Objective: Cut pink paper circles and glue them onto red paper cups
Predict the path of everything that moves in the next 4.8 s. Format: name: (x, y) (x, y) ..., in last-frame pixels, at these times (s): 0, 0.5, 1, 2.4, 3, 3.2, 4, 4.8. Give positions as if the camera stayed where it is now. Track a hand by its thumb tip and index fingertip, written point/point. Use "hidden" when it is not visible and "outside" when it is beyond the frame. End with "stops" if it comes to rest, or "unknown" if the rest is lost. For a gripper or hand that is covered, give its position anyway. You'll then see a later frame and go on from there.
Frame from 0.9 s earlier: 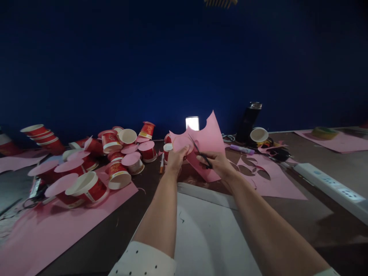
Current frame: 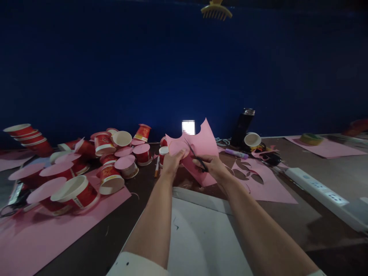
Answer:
black-handled scissors: (197, 159) (194, 156) (194, 155) (195, 157) (197, 156) (196, 154) (197, 154) (206, 158)
pink paper sheet with scalloped edge: (201, 148) (199, 147) (198, 148) (201, 149) (202, 150) (202, 149) (205, 150) (231, 166)
right hand: (193, 161)/(191, 155) (190, 158)/(188, 154) (190, 159)/(188, 154) (191, 160)/(189, 155) (193, 159)/(190, 153) (192, 158)/(190, 152) (193, 156)/(191, 152) (201, 155)/(201, 156)

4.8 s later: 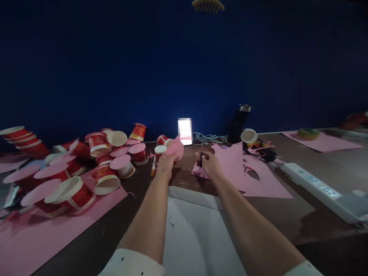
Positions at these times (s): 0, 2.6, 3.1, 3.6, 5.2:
black-handled scissors: (201, 156) hidden hidden (188, 160) hidden

